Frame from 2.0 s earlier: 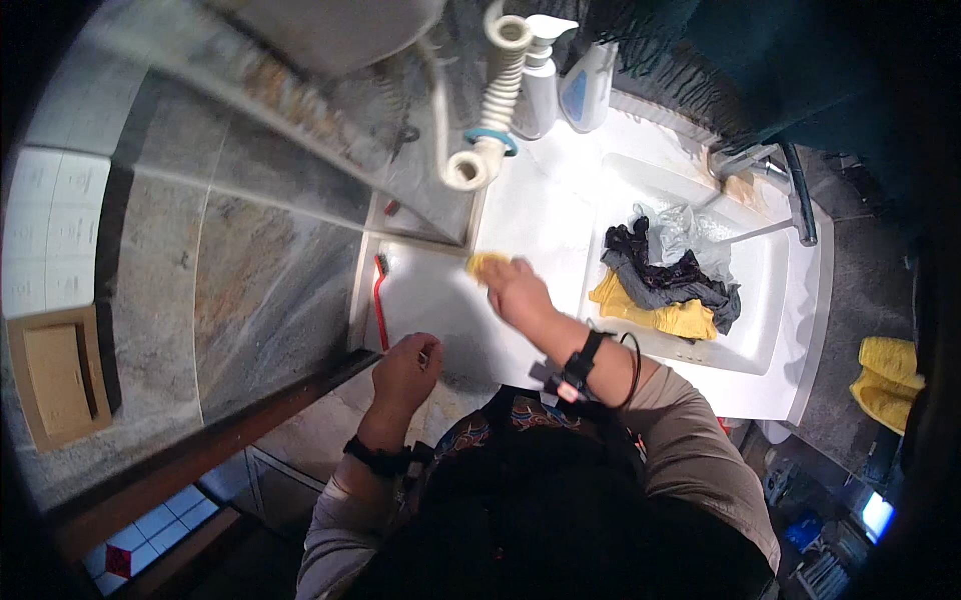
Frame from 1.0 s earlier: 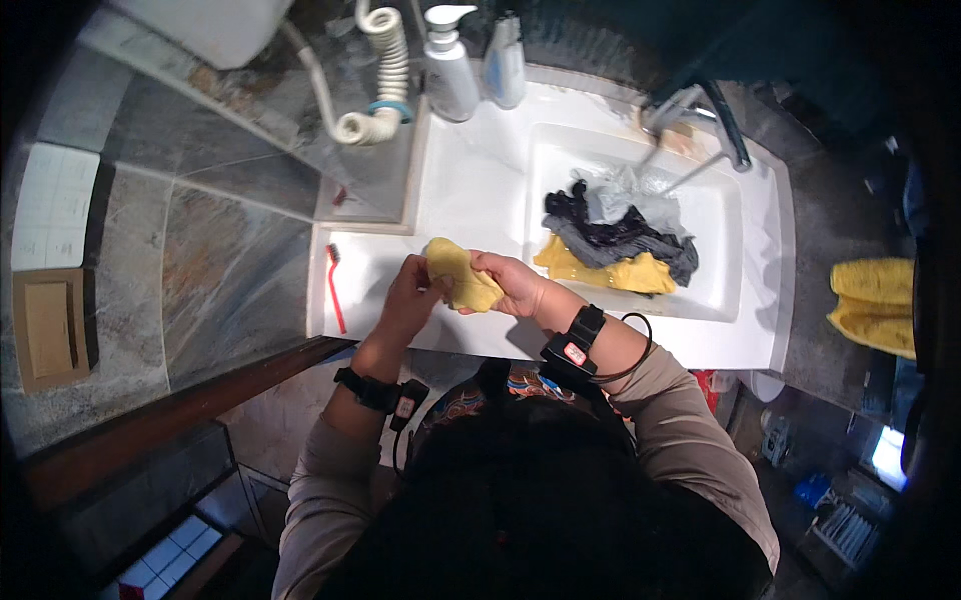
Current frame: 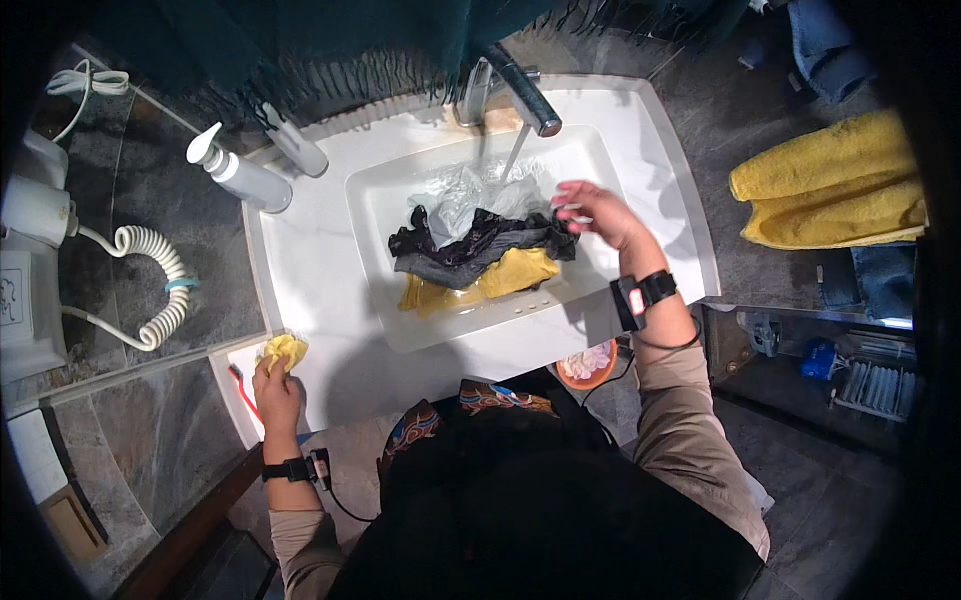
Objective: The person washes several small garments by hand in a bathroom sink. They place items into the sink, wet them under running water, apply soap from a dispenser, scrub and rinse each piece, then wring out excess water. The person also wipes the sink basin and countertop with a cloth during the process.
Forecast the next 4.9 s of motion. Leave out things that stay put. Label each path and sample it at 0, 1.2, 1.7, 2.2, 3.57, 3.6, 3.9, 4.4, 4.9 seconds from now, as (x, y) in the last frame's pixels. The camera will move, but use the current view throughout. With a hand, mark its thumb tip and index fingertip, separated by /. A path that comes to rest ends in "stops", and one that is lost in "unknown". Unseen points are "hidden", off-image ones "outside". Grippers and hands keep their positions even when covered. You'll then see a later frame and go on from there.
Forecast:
dark gray underwear: (473, 259) (473, 259) (494, 252) (495, 238) (482, 195) (482, 193) (482, 192) (485, 211) (483, 194)
left hand: (280, 378)/(280, 360) (421, 276)/(416, 260) (449, 279)/(444, 266) (469, 233)/(462, 225) (422, 187)/(410, 184) (421, 177)/(410, 174) (414, 163)/(409, 155) (433, 212)/(441, 189) (430, 196)/(428, 175)
right hand: (568, 193)/(557, 187) (535, 149)/(533, 158) (537, 238)/(534, 227) (524, 225)/(520, 203) (535, 162)/(535, 148) (535, 163)/(535, 146) (541, 173)/(537, 158) (526, 200)/(512, 185) (524, 179)/(512, 160)

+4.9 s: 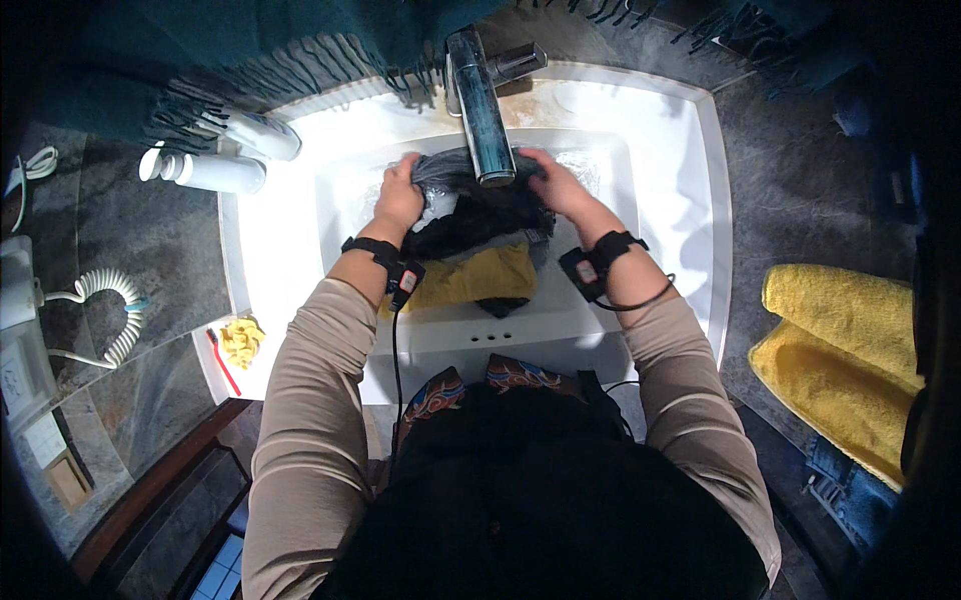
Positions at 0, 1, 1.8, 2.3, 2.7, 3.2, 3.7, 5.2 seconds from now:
dark gray underwear: (478, 190) (480, 215) (503, 225) (478, 232) (501, 243) (497, 200) (512, 168) (522, 165)
yellow underwear: (468, 277) (468, 277) (468, 277) (468, 277) (462, 287) (465, 231) (433, 197) (426, 185)
plain black underwear: (500, 306) (500, 306) (500, 306) (500, 306) (500, 306) (500, 306) (500, 306) (481, 282)
left hand: (419, 183)/(421, 159) (474, 192)/(462, 190) (493, 211)/(493, 186) (460, 232)/(440, 218) (465, 289)/(454, 246) (430, 228)/(420, 203) (409, 219)/(418, 192) (432, 272)/(444, 249)
right hand: (529, 181)/(521, 155) (486, 185)/(477, 195) (497, 190)/(480, 193) (492, 230)/(494, 209) (522, 254)/(535, 215) (521, 228)/(528, 199) (529, 177)/(540, 151) (490, 266)/(500, 263)

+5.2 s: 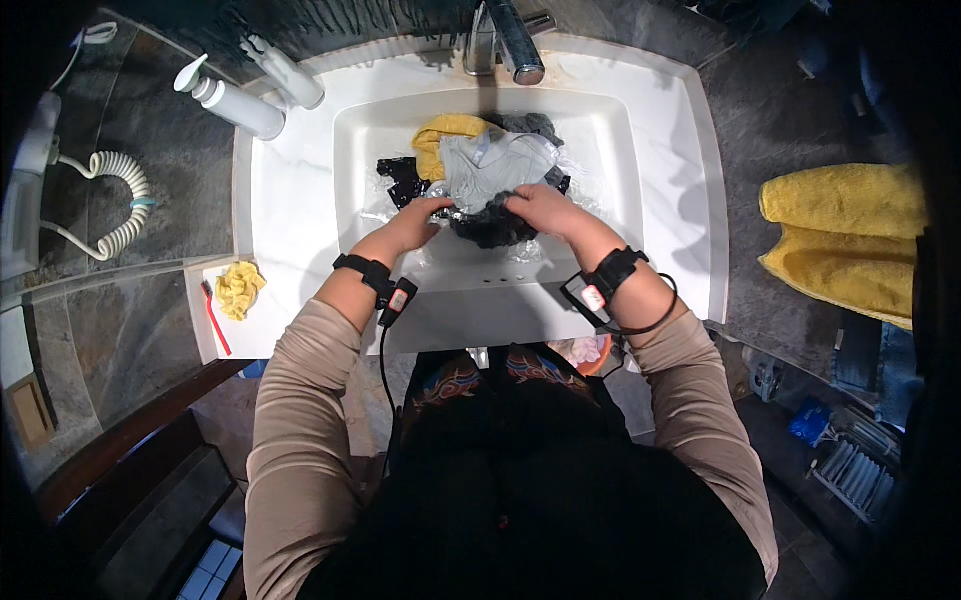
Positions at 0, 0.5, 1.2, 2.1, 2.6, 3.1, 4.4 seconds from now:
plain black underwear: (493, 226) (505, 205) (495, 233) (482, 230) (475, 207) (478, 239) (468, 244)
left hand: (440, 227)/(453, 205) (452, 213)/(443, 202) (484, 224)/(479, 202) (465, 222)/(431, 207) (488, 191)/(469, 199) (469, 222)/(447, 208) (468, 205)/(460, 207)
right hand: (501, 212)/(509, 213) (547, 176)/(539, 186) (500, 200)/(483, 209) (495, 208)/(490, 212) (488, 189)/(470, 198) (487, 207)/(482, 229) (478, 203)/(469, 223)

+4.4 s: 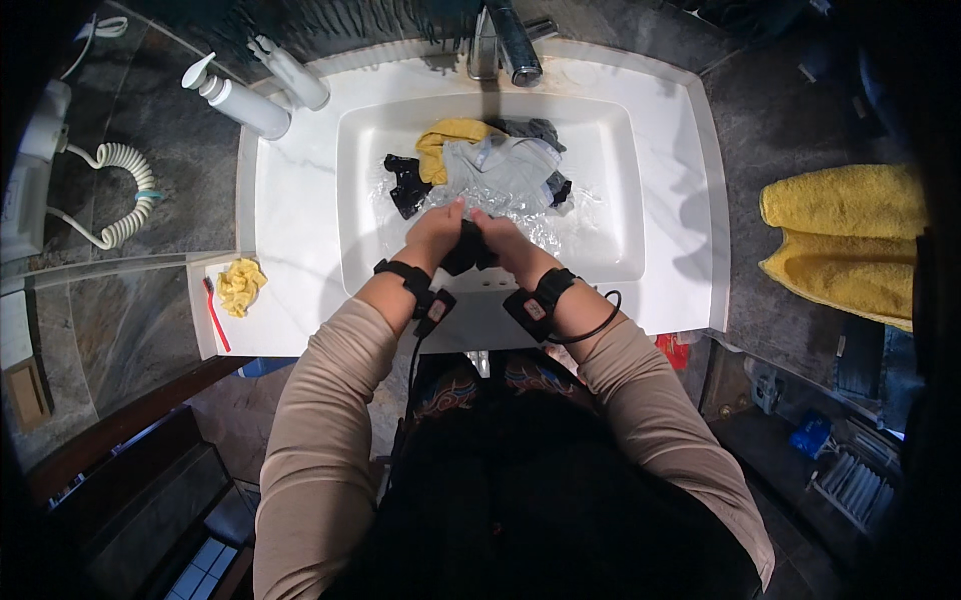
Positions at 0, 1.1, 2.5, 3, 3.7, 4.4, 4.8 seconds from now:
plain black underwear: (468, 247) (479, 220) (466, 239) (453, 239) (486, 227) (481, 230) (475, 242)
left hand: (469, 209)/(462, 211) (492, 200)/(479, 195) (457, 221)/(450, 221) (438, 268)/(431, 231) (489, 213)/(484, 217) (461, 228)/(447, 216) (470, 229)/(457, 210)
right hand: (479, 207)/(471, 227) (482, 193)/(463, 204) (471, 204)/(479, 185) (480, 238)/(485, 228) (497, 184)/(463, 201) (495, 208)/(494, 219) (472, 211)/(460, 220)

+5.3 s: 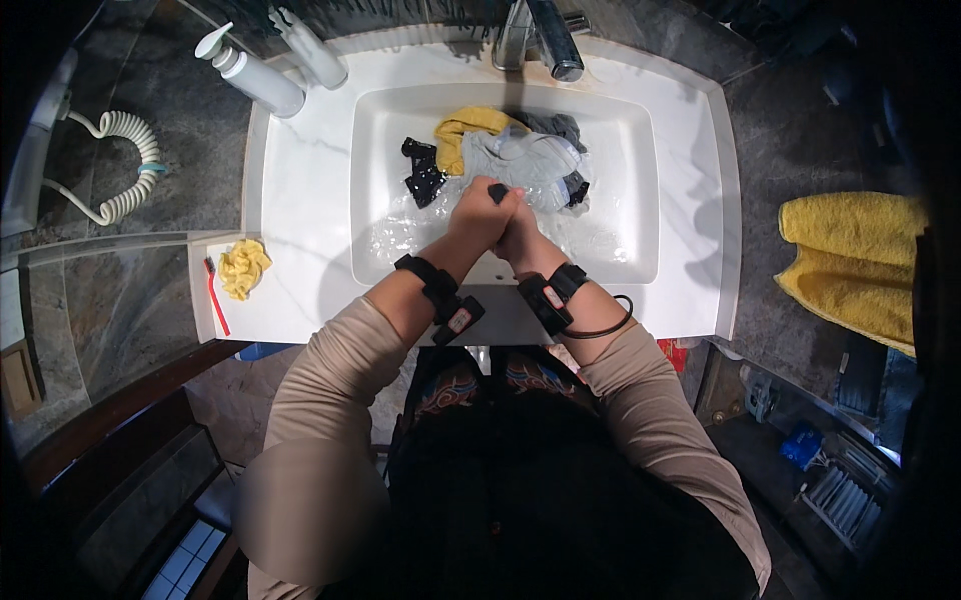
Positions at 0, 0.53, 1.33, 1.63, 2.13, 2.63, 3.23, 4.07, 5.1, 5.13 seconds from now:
plain black underwear: (497, 196) (484, 232) (511, 213) (517, 210) (530, 206) (509, 225) (510, 221) (480, 226) (470, 235) (469, 235)
left hand: (512, 194)/(494, 188) (459, 227)/(447, 214) (449, 222)/(432, 220) (433, 223)/(426, 221) (460, 231)/(467, 217) (472, 246)/(493, 234) (499, 223)/(508, 212) (469, 234)/(428, 213) (470, 201)/(457, 203) (466, 206)/(453, 203)
right hand: (496, 185)/(481, 191) (509, 217)/(510, 215) (574, 189)/(565, 186) (607, 178)/(596, 186) (596, 182)/(575, 183) (522, 222)/(509, 203) (508, 207)/(492, 203) (501, 227)/(511, 204) (473, 197)/(465, 216) (471, 202)/(467, 219)

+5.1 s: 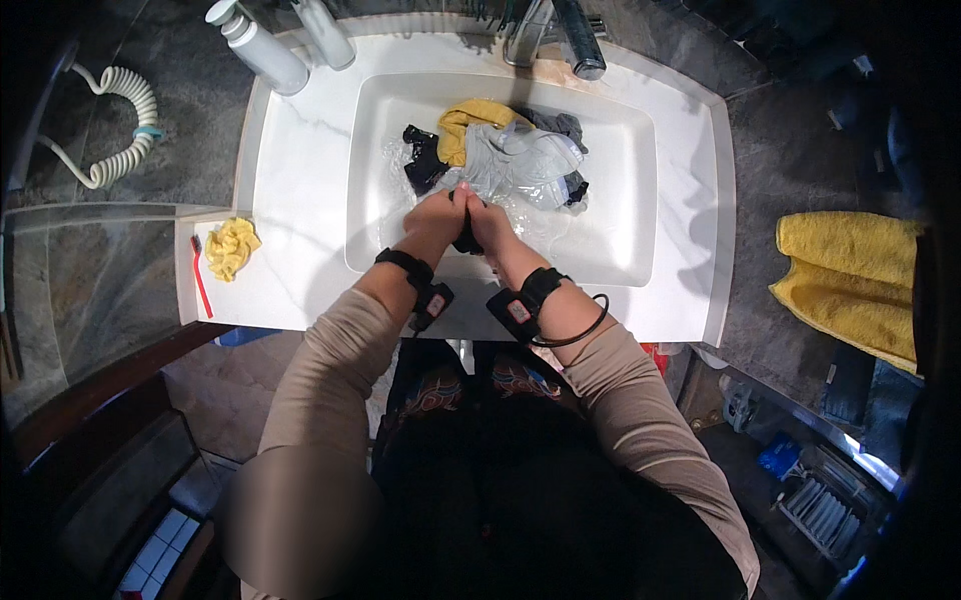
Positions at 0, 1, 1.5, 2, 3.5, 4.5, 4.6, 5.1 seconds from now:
plain black underwear: (464, 228) (467, 199) (467, 227) (469, 192) (491, 177) (480, 178) (488, 187) (468, 194)
left hand: (464, 198)/(450, 195) (477, 187)/(463, 185) (454, 225)/(435, 196) (485, 191)/(456, 178) (471, 213)/(474, 187) (472, 147)/(466, 117) (473, 172)/(480, 143) (467, 186)/(465, 175)
right hand: (469, 195)/(463, 212) (479, 178)/(457, 192) (476, 217)/(483, 210) (485, 172)/(463, 183) (530, 161)/(499, 137) (527, 167)/(463, 166) (535, 165)/(466, 164) (474, 167)/(462, 182)

